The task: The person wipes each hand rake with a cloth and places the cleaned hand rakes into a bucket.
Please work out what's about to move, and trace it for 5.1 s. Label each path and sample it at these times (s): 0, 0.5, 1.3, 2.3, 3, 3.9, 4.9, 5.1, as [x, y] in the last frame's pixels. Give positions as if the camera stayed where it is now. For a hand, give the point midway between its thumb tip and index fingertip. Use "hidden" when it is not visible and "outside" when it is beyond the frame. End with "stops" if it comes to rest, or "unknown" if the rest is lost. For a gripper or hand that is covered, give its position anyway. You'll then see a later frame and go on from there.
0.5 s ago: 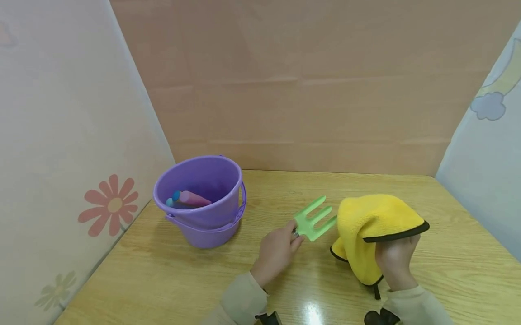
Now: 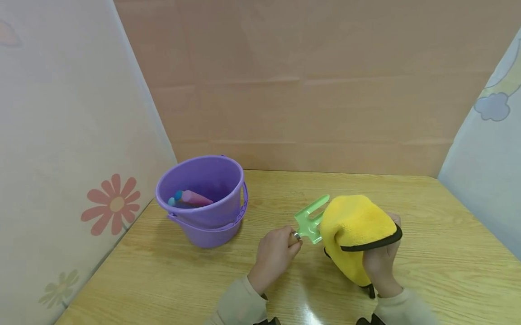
green hand rake with wooden handle: [302, 232] [298, 234] [323, 210] [310, 242] [300, 236] [303, 245] [308, 246] [309, 246]
yellow cloth with black trim: [354, 231] [345, 237] [331, 245] [351, 236] [358, 231] [331, 234] [339, 240] [344, 239]
left hand: [304, 245] [305, 249] [306, 255] [310, 261] [302, 252] [306, 259] [310, 264] [311, 265]

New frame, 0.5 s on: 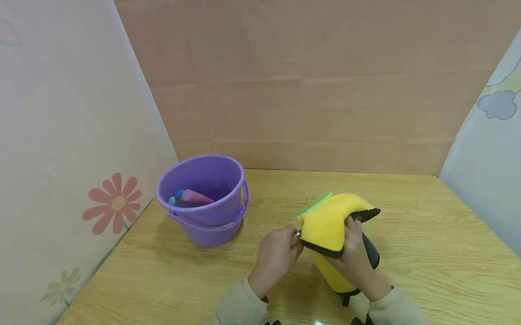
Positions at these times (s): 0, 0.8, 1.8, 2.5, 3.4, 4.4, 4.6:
green hand rake with wooden handle: [299, 233] [323, 210] [310, 241] [300, 235] [304, 244] [308, 245] [309, 245]
yellow cloth with black trim: [345, 236] [332, 244] [352, 235] [358, 231] [331, 233] [340, 239] [344, 238]
left hand: [305, 248] [306, 254] [310, 260] [303, 251] [306, 258] [310, 263] [311, 264]

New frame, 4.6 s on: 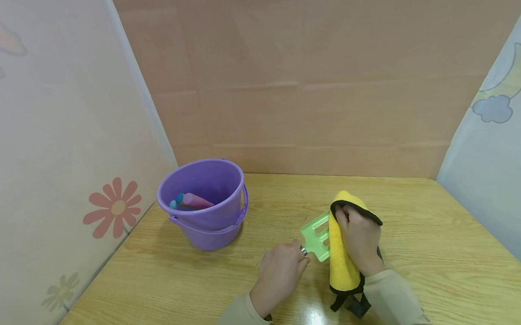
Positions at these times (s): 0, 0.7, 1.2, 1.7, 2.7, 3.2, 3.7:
yellow cloth with black trim: [344, 240] [351, 240] [351, 241] [327, 248] [341, 247] [350, 245] hidden
left hand: [311, 266] [310, 268] [307, 264] [305, 264] [304, 264] [302, 264] [301, 258]
right hand: [347, 217] [361, 215] [354, 217] [320, 245] [337, 234] [354, 231] unknown

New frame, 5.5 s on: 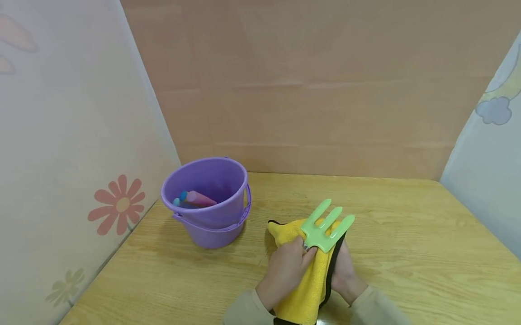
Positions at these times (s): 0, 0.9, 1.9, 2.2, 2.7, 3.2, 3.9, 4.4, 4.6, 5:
green hand rake with wooden handle: [310, 242] [315, 251] [316, 259] [308, 242] [309, 241] [312, 244] [312, 248] [314, 252] stops
yellow cloth with black trim: [317, 266] [328, 253] [357, 225] [352, 241] [322, 269] [321, 272] [324, 272] [330, 268] [333, 265] [339, 259]
left hand: [316, 256] [321, 266] [319, 274] [314, 257] [313, 256] [315, 259] [315, 264] [317, 268] stops
right hand: [330, 226] [356, 213] [403, 207] [392, 209] [329, 221] [327, 227] [336, 224] [346, 223] [350, 220] [357, 218]

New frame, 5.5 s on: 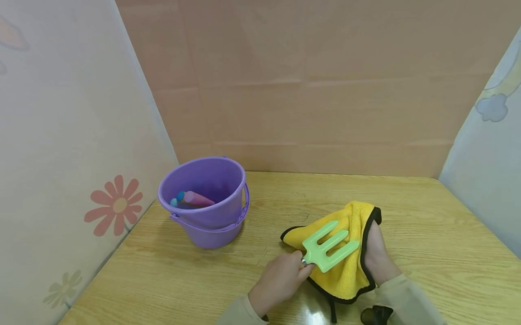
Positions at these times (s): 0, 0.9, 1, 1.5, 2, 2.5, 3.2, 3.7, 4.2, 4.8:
green hand rake with wooden handle: [310, 257] [315, 252] [315, 252] [314, 252] [313, 254] [309, 257] [303, 255] [299, 252] stops
yellow cloth with black trim: [344, 253] [324, 273] [324, 273] [322, 275] [329, 270] [338, 260] [343, 260] [341, 263] stops
left hand: [312, 274] [317, 268] [317, 268] [316, 268] [315, 269] [312, 272] [304, 271] [300, 269] [297, 268] [297, 263]
right hand: [365, 214] [330, 231] [329, 232] [332, 232] [345, 223] [352, 221] [358, 224] [370, 239] [383, 249] [387, 247]

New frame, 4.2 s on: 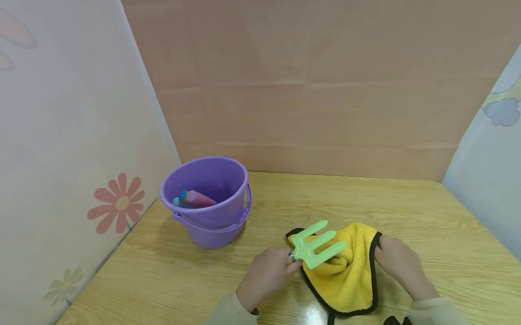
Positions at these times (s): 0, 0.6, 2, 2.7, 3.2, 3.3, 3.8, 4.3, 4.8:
green hand rake with wooden handle: [297, 254] [296, 254] [257, 219] [246, 211] [239, 207] [237, 206] [227, 199] [213, 192] [205, 190]
left hand: [298, 270] [298, 265] [260, 225] [249, 215] [239, 209] [237, 208] [227, 203] [207, 201] [200, 199]
right hand: [386, 252] [390, 251] [379, 253] [376, 254] stops

